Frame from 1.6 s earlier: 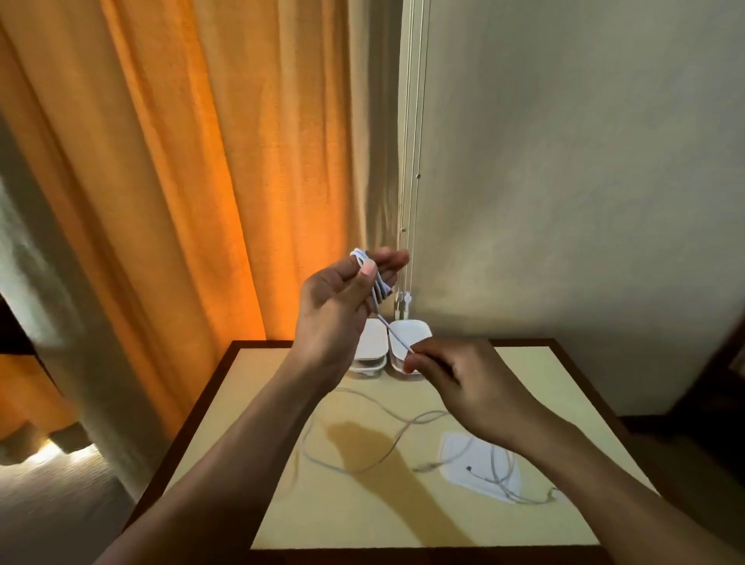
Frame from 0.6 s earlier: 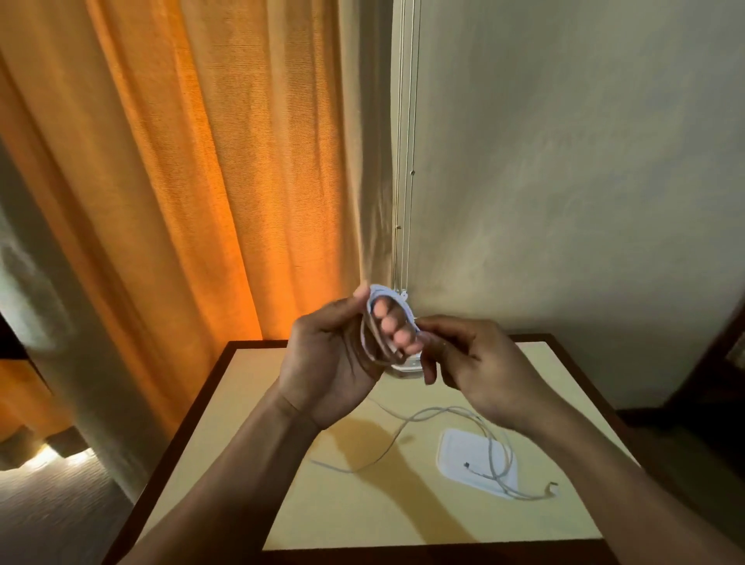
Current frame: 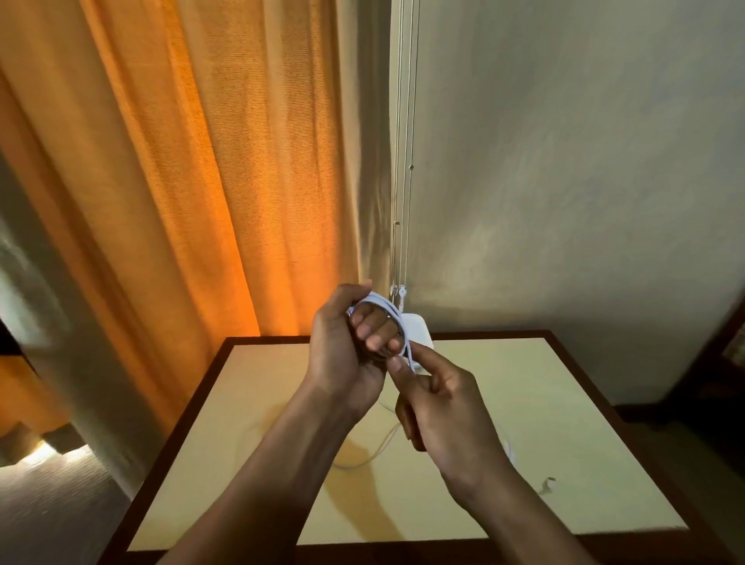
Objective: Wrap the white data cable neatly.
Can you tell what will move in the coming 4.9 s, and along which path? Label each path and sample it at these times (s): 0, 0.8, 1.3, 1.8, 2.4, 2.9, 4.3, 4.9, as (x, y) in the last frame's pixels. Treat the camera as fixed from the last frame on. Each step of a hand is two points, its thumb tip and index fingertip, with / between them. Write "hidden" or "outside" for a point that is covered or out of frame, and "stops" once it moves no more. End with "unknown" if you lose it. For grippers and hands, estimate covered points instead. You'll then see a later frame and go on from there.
white data cable: (387, 312) (406, 342) (413, 367) (412, 364) (399, 346) (400, 356) (430, 367) (421, 359)
left hand: (372, 287)/(350, 322) (381, 304)/(403, 346) (392, 344)/(406, 368) (388, 348)/(397, 372) (371, 332)/(386, 351) (371, 341)/(385, 356) (400, 344)/(411, 367) (391, 339)/(409, 360)
right hand: (392, 355)/(380, 359) (431, 351)/(412, 363) (452, 364)/(442, 393) (472, 367)/(460, 368) (467, 380)/(459, 382) (469, 410)/(450, 361) (447, 384)/(444, 365) (458, 359)/(450, 352)

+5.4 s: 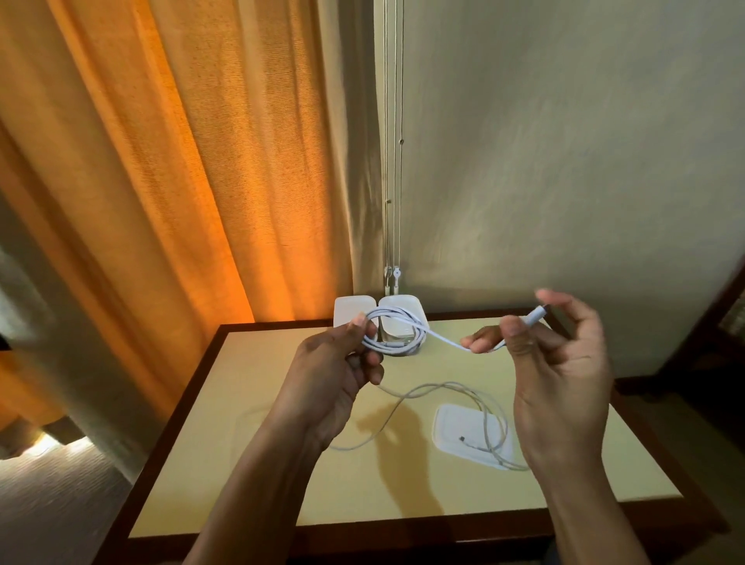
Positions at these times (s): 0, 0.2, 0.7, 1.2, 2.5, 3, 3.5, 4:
white data cable: (395, 331) (406, 333) (425, 323) (428, 325) (461, 335) (459, 338) (460, 349) (448, 334)
left hand: (363, 318)/(380, 333) (376, 323)/(394, 339) (394, 323)/(412, 333) (398, 324)/(414, 333) (423, 338)/(449, 344) (428, 347)/(442, 346) (438, 340)/(442, 361) (424, 329)/(434, 338)
right hand: (513, 315)/(533, 292) (502, 324)/(497, 311) (415, 382)/(437, 374) (419, 364)/(475, 330) (464, 341)/(492, 327) (464, 342)/(489, 317) (471, 347)/(483, 295) (439, 341)/(460, 311)

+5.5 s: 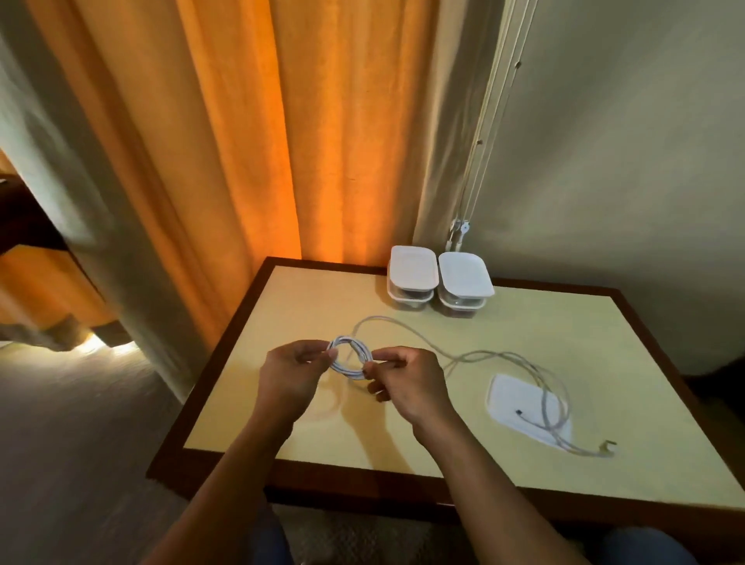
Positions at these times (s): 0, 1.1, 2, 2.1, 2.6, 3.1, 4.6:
white data cable: (349, 356) (292, 357) (348, 383) stops
white data cable: (477, 356) (477, 356) (488, 355) (428, 321) (576, 113) (601, 55) (616, 79)
left hand: (335, 343)/(333, 343) (302, 375)/(288, 342) (360, 370)/(362, 340) (393, 347)/(390, 300) (455, 183)/(467, 200) (585, 58)/(588, 86) (476, 168)/(475, 196)
right hand: (366, 366)/(372, 356) (331, 379)/(328, 373) (426, 359)/(420, 356) (445, 323)/(440, 316) (696, 101)/(695, 90) (712, 18)/(687, 36) (701, 24)/(714, 42)

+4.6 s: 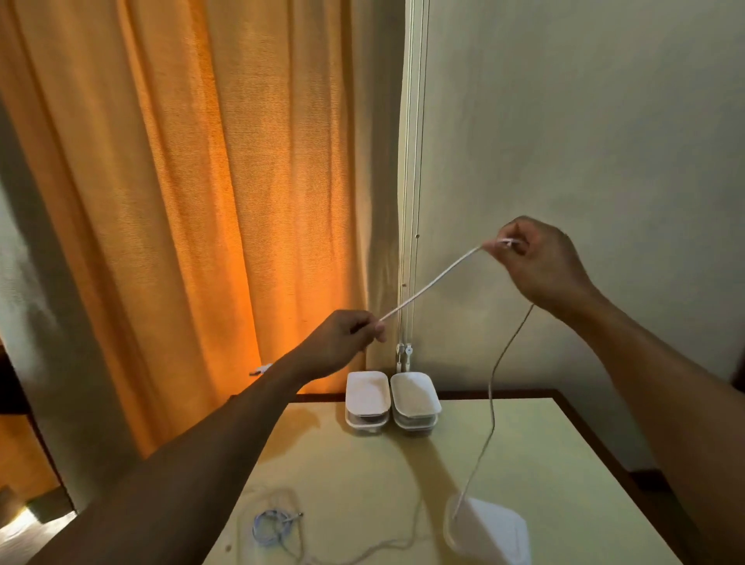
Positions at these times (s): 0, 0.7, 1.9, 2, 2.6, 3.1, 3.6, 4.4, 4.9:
white data cable: (466, 256) (433, 331) (397, 342) (394, 343) (447, 299) (401, 320) (431, 368) (379, 318) (428, 381)
left hand: (380, 323)/(384, 342) (376, 296)/(375, 307) (363, 271)/(374, 260) (366, 266)/(371, 258) (408, 343)/(425, 358) (394, 283)/(417, 275) (408, 363)/(431, 381) (370, 290)/(395, 283) (415, 379)/(440, 403)
right hand: (484, 241)/(496, 248) (422, 336)/(420, 300) (395, 364)/(405, 379) (395, 367)/(403, 378) (455, 290)/(451, 278) (418, 347)/(411, 367) (444, 373)/(450, 378) (406, 371)/(403, 395) (434, 353)/(436, 347)

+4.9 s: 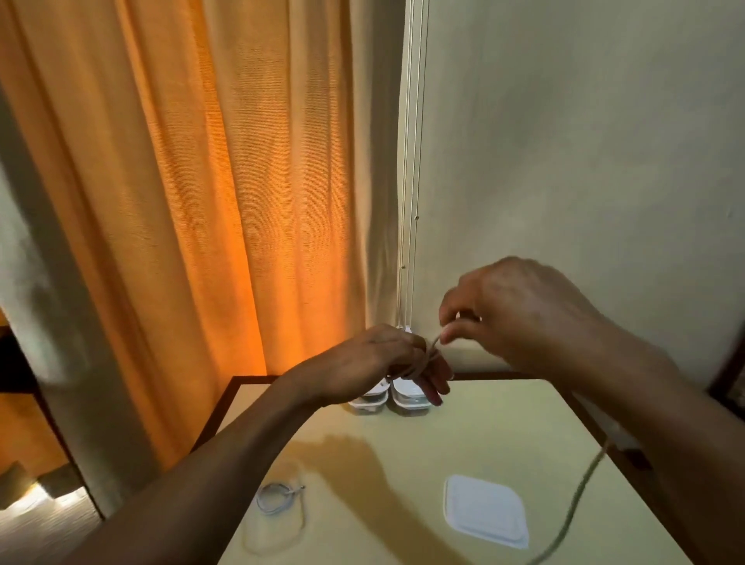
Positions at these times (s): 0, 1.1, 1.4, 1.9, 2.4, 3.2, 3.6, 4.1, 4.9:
white data cable: (426, 355) (422, 306) (404, 281) (426, 318) (466, 394) (440, 347) (438, 322) (397, 304) (419, 349)
left hand: (413, 352)/(437, 376) (408, 272)/(439, 270) (398, 261)/(412, 247) (418, 321)/(432, 324) (471, 422)/(473, 441) (425, 349)/(431, 373) (437, 314)/(468, 330) (376, 269)/(414, 270) (426, 371)/(430, 380)
right hand: (431, 326)/(434, 320) (422, 324)/(418, 350) (409, 350)/(400, 372) (456, 331)/(457, 334) (477, 252)/(469, 255) (461, 322)/(457, 327) (434, 303)/(432, 316) (422, 367)/(415, 381) (436, 338)/(444, 338)

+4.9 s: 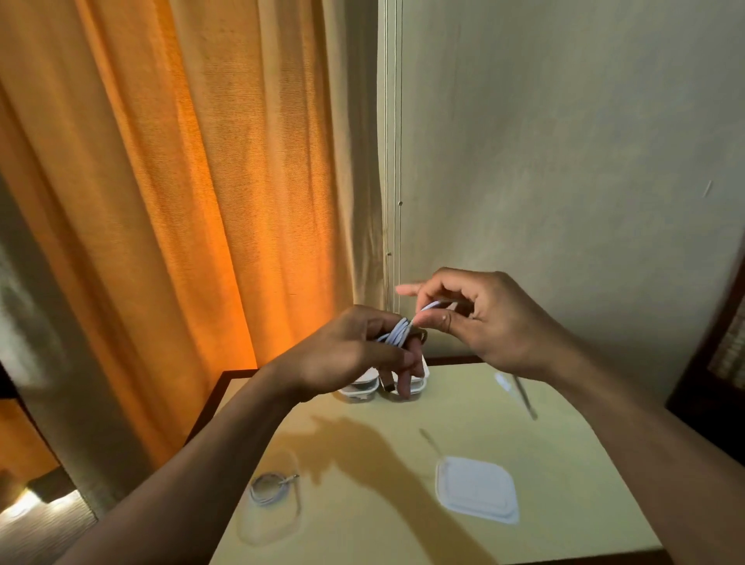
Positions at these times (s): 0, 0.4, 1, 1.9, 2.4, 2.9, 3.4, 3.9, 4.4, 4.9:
white data cable: (400, 333) (402, 348) (421, 348) (386, 307) (436, 352) (425, 342) (426, 343) (428, 334) (410, 324) (400, 312)
left hand: (409, 355)/(413, 363) (400, 364)/(410, 364) (414, 333)/(425, 339) (396, 309)/(397, 295) (429, 348)/(438, 351) (403, 328)/(431, 328) (403, 327)/(422, 339) (404, 321)/(422, 329) (396, 320)/(412, 318) (388, 307)/(403, 307)
right hand: (417, 321)/(425, 321) (419, 331)/(423, 329) (436, 313)/(432, 315) (414, 397)/(408, 390) (447, 256)/(441, 249) (437, 335)/(437, 349) (457, 290)/(449, 298) (443, 303)/(438, 300) (420, 358)/(429, 315) (438, 328)/(432, 320)

